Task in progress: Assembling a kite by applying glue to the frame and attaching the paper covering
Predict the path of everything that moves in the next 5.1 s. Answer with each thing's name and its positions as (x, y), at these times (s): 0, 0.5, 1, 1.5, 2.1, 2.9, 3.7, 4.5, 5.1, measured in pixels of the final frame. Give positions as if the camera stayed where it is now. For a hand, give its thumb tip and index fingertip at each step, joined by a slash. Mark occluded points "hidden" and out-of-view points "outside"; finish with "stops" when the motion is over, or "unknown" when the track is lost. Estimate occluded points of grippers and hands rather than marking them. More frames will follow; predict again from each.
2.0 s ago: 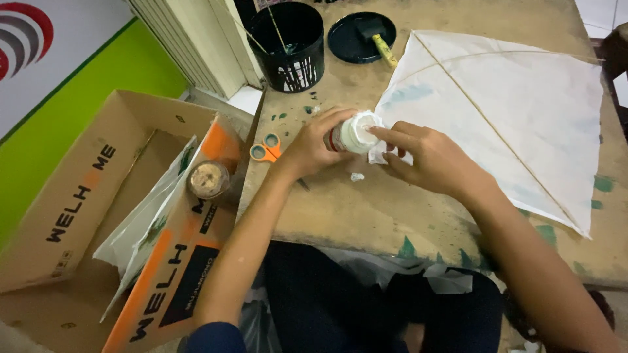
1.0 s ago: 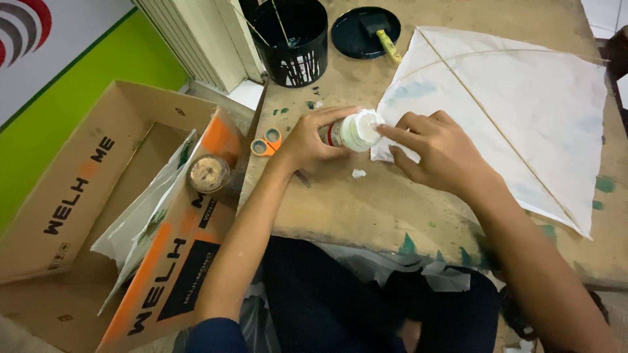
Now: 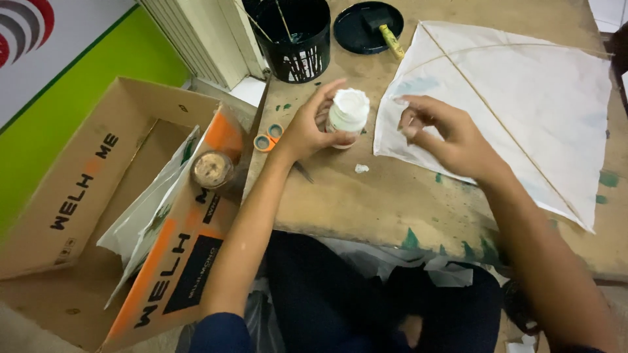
white glue jar with red label: (346, 117) (343, 131) stops
white paper kite with bamboo frame: (503, 111) (503, 111) (503, 111) (486, 131) (483, 146) (455, 148) (459, 148) (458, 145) (454, 143)
left hand: (360, 144)/(345, 79) (339, 82)/(340, 71) (563, 148)/(519, 148) (506, 195)/(517, 148) (534, 176)/(529, 141) (586, 123)/(576, 105) (575, 126)/(585, 107) (584, 131)/(592, 111) (577, 132)/(583, 112)
right hand: (410, 134)/(398, 100) (574, 127)/(524, 100) outside outside outside (608, 162)/(626, 124) (598, 161)/(617, 131) (572, 200)/(590, 187) (557, 228)/(576, 208)

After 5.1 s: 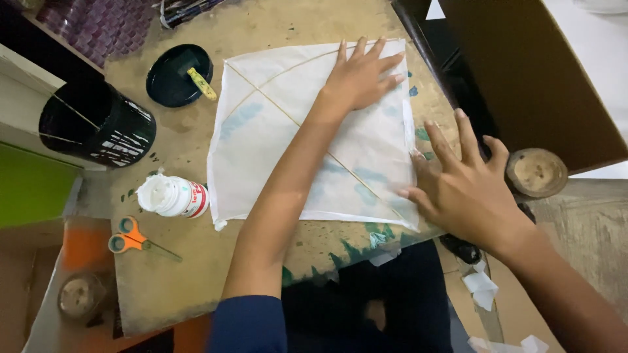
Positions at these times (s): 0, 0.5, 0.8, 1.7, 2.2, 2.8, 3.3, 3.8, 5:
white paper kite with bamboo frame: (315, 133) (316, 126) (315, 127) (320, 123) (321, 119) stops
left hand: (400, 78)/(400, 55) (403, 78)/(402, 50) (398, 79)/(400, 50) (399, 139)/(413, 116) (397, 137)/(412, 115) (400, 138)/(412, 111) (401, 140)/(408, 98) (401, 140)/(408, 97) (398, 137)/(404, 94)
right hand: (403, 188)/(419, 156) (389, 174)/(407, 133) (408, 195)/(433, 151) (397, 200)/(415, 158) (393, 202)/(412, 158) (399, 216)/(415, 171) (398, 223)/(414, 175) (408, 230)/(412, 189) (401, 244)/(411, 203)

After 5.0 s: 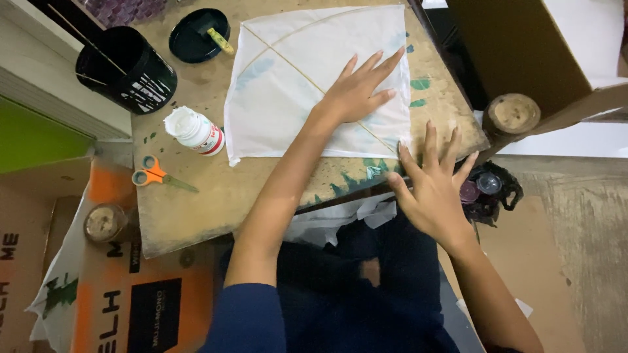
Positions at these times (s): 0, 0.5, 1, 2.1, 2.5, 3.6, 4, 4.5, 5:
white glue jar with red label: (195, 131) (195, 131) (195, 131) (195, 131) (180, 121) (205, 128) (186, 123) (175, 130) (175, 130)
white paper kite with bamboo frame: (321, 85) (322, 84) (321, 82) (302, 76) stops
left hand: (393, 93)/(399, 51) (398, 88)/(406, 51) (393, 132)/(402, 96) (205, 106)/(187, 76) (188, 142)/(144, 99) (214, 145)/(186, 108) (204, 141)/(168, 104) (159, 109)/(107, 78) (328, 42)/(329, 23)
right hand: (389, 175)/(401, 147) (386, 175)/(404, 145) (395, 173)/(408, 147) (242, 142)/(230, 99) (207, 140)/(174, 108) (232, 139)/(207, 121) (235, 135)/(206, 120) (282, 71)/(273, 62) (405, 42)/(401, 7)

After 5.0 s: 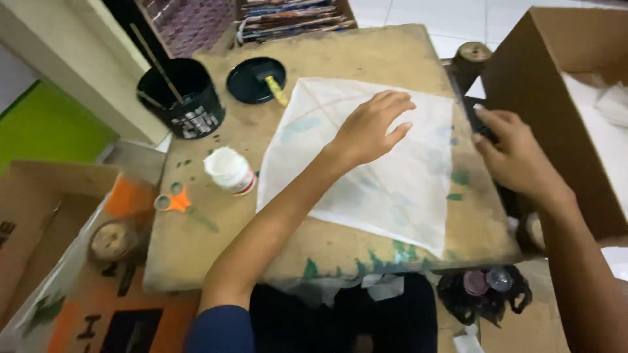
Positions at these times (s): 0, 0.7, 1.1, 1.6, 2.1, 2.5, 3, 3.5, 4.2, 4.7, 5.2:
white paper kite with bamboo frame: (363, 157) (355, 169) (353, 167) (365, 175) (366, 176) (372, 179) (369, 180) (373, 179) (367, 187) stops
left hand: (406, 125)/(410, 108) (410, 99)/(418, 96) (412, 97)/(417, 97) (417, 106)/(422, 96) (405, 98)/(410, 94) (408, 95)/(411, 97) (405, 101)/(410, 90) (408, 93)/(418, 83) (425, 113)/(434, 97) (438, 121)/(441, 104) (431, 119)/(440, 105)
right hand: (479, 144)/(479, 111) (475, 139)/(468, 111) (470, 144)/(468, 115) (475, 145)/(473, 115) (474, 142)/(475, 116) (474, 142)/(476, 113) (477, 141)/(478, 110) (481, 138)/(482, 111) (476, 140)/(479, 110) (455, 135)/(461, 118) (445, 132)/(450, 121)

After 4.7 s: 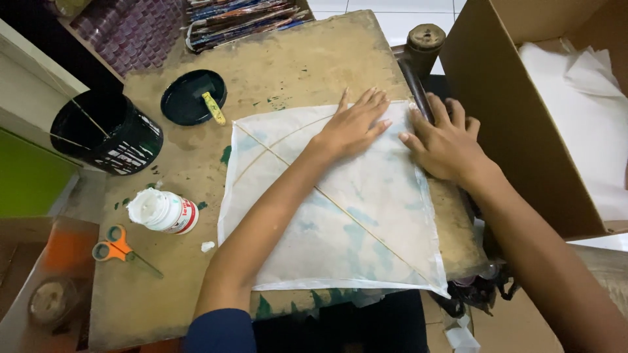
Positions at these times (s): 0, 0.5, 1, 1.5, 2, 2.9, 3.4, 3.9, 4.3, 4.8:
left hand: (387, 122)/(391, 103) (382, 121)/(391, 103) (382, 123)/(391, 104) (382, 122)/(391, 104) (382, 121)/(390, 103) (382, 121)/(389, 103) (381, 122)/(389, 103) (383, 121)/(391, 90) (389, 120)/(387, 93) (355, 156)/(346, 125)
right hand: (406, 136)/(413, 115) (398, 133)/(405, 118) (393, 145)/(404, 125) (391, 151)/(408, 129) (394, 162)/(416, 133) (396, 174)/(419, 153) (407, 167)/(422, 140) (400, 169)/(414, 143) (439, 149)/(432, 117) (437, 190)/(438, 142)

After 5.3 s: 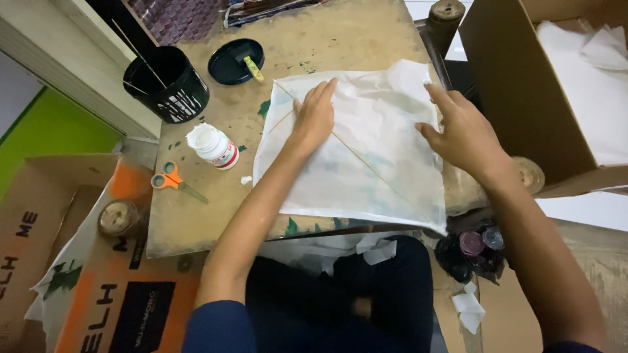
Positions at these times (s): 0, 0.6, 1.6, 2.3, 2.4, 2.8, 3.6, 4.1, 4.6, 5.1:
white paper kite with bamboo frame: (351, 147) (351, 146) (346, 125) (347, 130) (349, 125) (356, 96) (345, 94) stops
left hand: (329, 106)/(336, 80) (342, 81)/(351, 64) (340, 106)/(333, 78) (340, 101)/(342, 73) (338, 100)/(337, 74) (324, 110)/(324, 88) (315, 147)/(322, 133) (308, 144)/(317, 133) (321, 153)/(327, 138) (318, 144)/(325, 135)
right hand: (425, 129)/(430, 87) (402, 110)/(403, 75) (441, 119)/(443, 77) (453, 126)/(448, 93) (455, 128)/(451, 93) (436, 144)/(433, 101) (412, 153)/(398, 121) (421, 156)/(408, 124) (422, 154)/(412, 122) (407, 171)/(405, 128)

